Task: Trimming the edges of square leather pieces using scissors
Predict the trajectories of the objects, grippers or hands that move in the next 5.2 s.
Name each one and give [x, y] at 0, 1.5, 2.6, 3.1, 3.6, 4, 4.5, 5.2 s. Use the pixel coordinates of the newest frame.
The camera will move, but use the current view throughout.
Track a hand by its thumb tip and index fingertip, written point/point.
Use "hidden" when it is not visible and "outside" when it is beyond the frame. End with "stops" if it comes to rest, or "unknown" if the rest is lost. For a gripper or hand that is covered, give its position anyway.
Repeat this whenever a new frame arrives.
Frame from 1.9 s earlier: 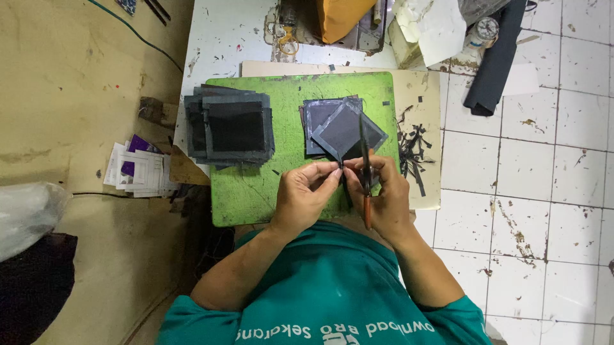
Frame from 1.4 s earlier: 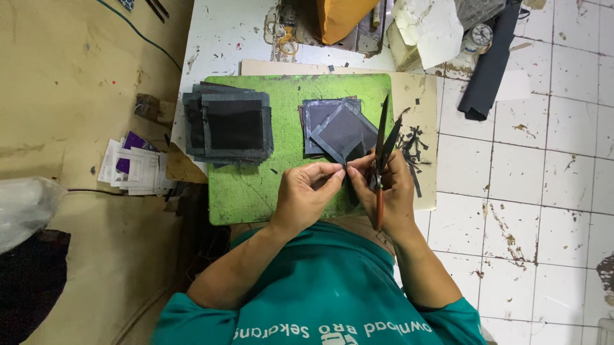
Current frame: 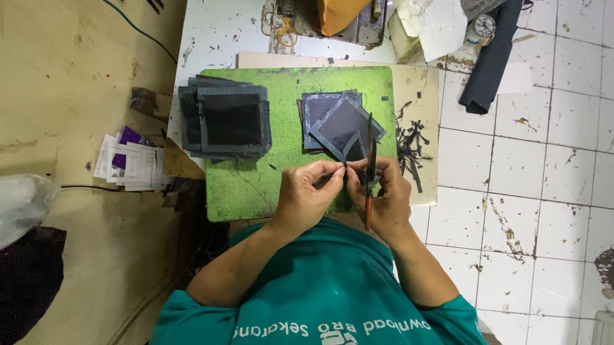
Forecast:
scissors with orange-brown handles: [369, 176] [376, 178] [403, 227] [413, 237] [395, 250] [392, 248] [400, 246] [441, 237]
black square leather piece: [352, 168] [360, 164] [418, 164] stops
left hand: [340, 171]/[346, 168] [340, 171]/[346, 166] [416, 180]/[416, 168] [411, 135]/[416, 137] [348, 201]/[353, 193] [363, 196]/[362, 191] [362, 196]/[362, 192] [355, 198]/[359, 194]
right hand: [351, 171]/[362, 167] [354, 168]/[366, 168] [430, 234]/[384, 237] [437, 240]/[393, 244] [418, 246]/[375, 255] [417, 241]/[376, 264] [431, 240]/[383, 257] [472, 244]/[421, 240]

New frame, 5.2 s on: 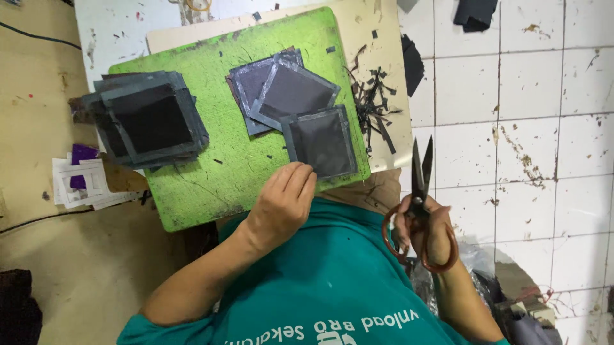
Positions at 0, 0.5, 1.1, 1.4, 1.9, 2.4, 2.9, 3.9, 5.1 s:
scissors with orange-brown handles: [418, 204] [399, 126] [378, 126] [382, 137] [315, 223] [316, 220] [311, 218] [311, 224] [311, 214]
black square leather piece: [319, 144] [331, 124] [313, 120] [288, 107] [300, 109] [301, 109] [307, 114] [308, 122] [319, 132]
left hand: [311, 182]/[315, 177] [251, 167]/[249, 143] [269, 149]/[271, 137] [243, 134]/[245, 120] [253, 134]/[256, 121] [254, 136]/[256, 124] [260, 139]/[261, 129] [262, 147]/[267, 137] [272, 158]/[278, 144]
right hand: [451, 208]/[399, 209] [357, 130]/[381, 125] [342, 123]/[365, 117] [372, 140]/[367, 137] [341, 216]/[309, 237] [344, 216]/[309, 234] [331, 220]/[303, 227] [320, 232]/[298, 232] [327, 217]/[298, 228]

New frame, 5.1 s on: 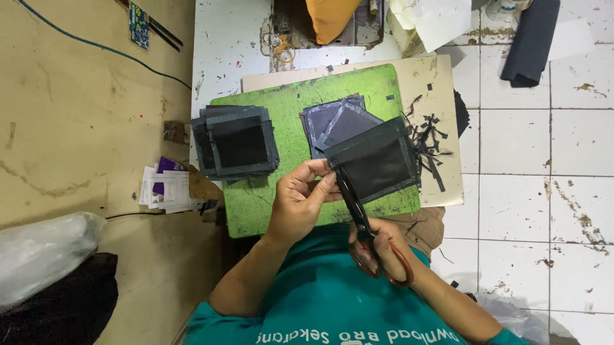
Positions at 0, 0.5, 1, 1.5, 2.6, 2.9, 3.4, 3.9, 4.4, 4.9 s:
scissors with orange-brown handles: [364, 230] [364, 231] [363, 233] [361, 232] [362, 226] [391, 210] [346, 181] [337, 182] [402, 157] [323, 190]
black square leather piece: [373, 161] [374, 164] [376, 171] [373, 172] [371, 172] [361, 177] [361, 170] [360, 170] [359, 181] [365, 176]
left hand: [334, 178]/[339, 167] [334, 179]/[339, 168] [332, 181]/[337, 174] [329, 176]/[334, 174] [330, 173]/[339, 172] [324, 174]/[332, 172] [328, 178]/[332, 175] [325, 178]/[328, 173] [325, 176]/[330, 177] [318, 191]/[320, 207]
right hand: [380, 232]/[348, 243] [383, 233]/[350, 246] [384, 239]/[349, 246] [377, 237]/[346, 247] [377, 221]/[348, 240] [384, 206]/[373, 217] [343, 190]/[336, 173] [342, 199]/[331, 169] [389, 149]/[391, 140] [329, 209]/[327, 179]

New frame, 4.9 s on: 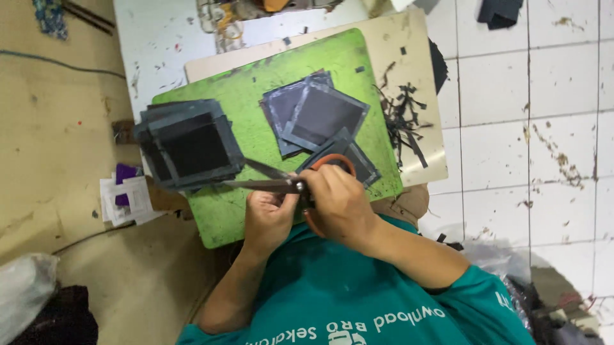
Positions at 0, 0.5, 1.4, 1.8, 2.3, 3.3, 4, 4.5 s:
scissors with orange-brown handles: [299, 186] [333, 178] [335, 187] [346, 227] [346, 242] [365, 241] [351, 239] [354, 243]
black square leather piece: [343, 163] [331, 169] [319, 178] [327, 179] [337, 183] [338, 176] [348, 179] [345, 177]
left hand: [295, 185]/[299, 202] [302, 185]/[307, 180] [300, 191]/[309, 189] [291, 189]/[299, 180] [297, 198]/[308, 187] [303, 194]/[313, 187] stops
right hand: [309, 204]/[301, 175] [319, 177]/[322, 161] [314, 186]/[317, 178] [363, 238]/[334, 236] [370, 235]/[339, 260] [400, 240]/[356, 262] [375, 237]/[341, 258] [380, 242]/[344, 262]

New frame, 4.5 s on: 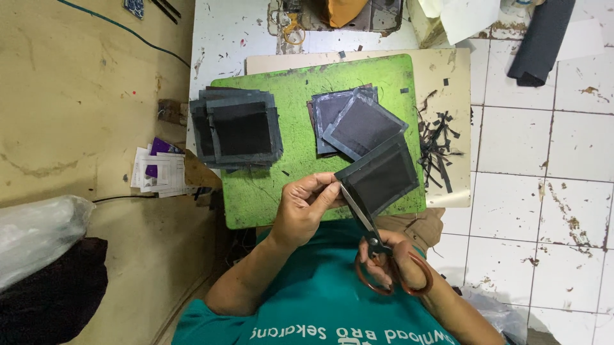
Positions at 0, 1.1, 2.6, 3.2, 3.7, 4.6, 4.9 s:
scissors with orange-brown handles: [374, 242] [378, 235] [378, 180] [388, 189] [392, 198] [384, 239] [382, 238]
black square leather piece: [378, 177] [388, 179] [358, 192] [362, 190] [370, 182] [386, 185] [385, 189]
left hand: [339, 188]/[348, 185] [345, 189]/[354, 184] [342, 189]/[350, 176] [344, 184]/[351, 173] [341, 177]/[345, 166] [345, 180]/[350, 179] [349, 179]/[351, 160]
right hand: [402, 243]/[360, 260] [404, 237]/[364, 253] [349, 179]/[358, 171] [366, 183]/[371, 174] [371, 200]/[374, 190] [409, 241]/[364, 251] [407, 238]/[364, 254]

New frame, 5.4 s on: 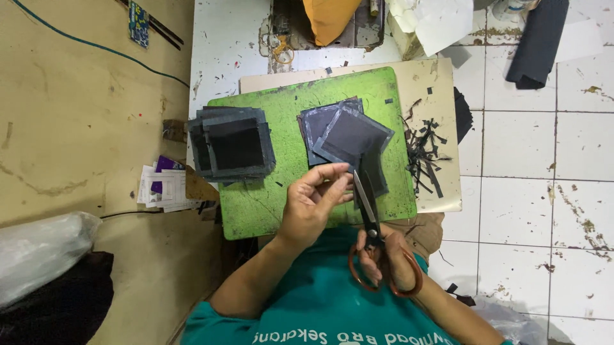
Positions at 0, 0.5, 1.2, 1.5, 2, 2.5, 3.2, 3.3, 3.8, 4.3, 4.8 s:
scissors with orange-brown handles: [373, 235] [386, 224] [374, 243] [372, 244] [374, 247] [370, 245] [371, 248] [372, 249] [370, 249] [380, 256] [383, 258]
black square leather piece: [369, 179] [368, 175] [374, 191] [379, 197] [374, 194] [373, 194] [377, 200] [376, 199] [375, 194] [380, 203] [380, 205]
left hand: [346, 185]/[349, 169] [332, 178]/[349, 162] [340, 184]/[348, 178] [344, 187]/[349, 188] [343, 189]/[348, 187] [341, 191]/[347, 187] [342, 194]/[350, 192] [341, 194]/[349, 188] [343, 192]/[352, 183] [343, 193]/[352, 188] [344, 198]/[352, 191]
right hand: [393, 235]/[357, 246] [408, 229]/[371, 236] [394, 242]/[358, 258] [396, 246]/[359, 258] [402, 245]/[361, 264] [394, 247]/[357, 259] [394, 252]/[357, 262] [394, 252]/[357, 262] [380, 256]/[354, 261] [404, 261]/[366, 272] [407, 262]/[368, 274]

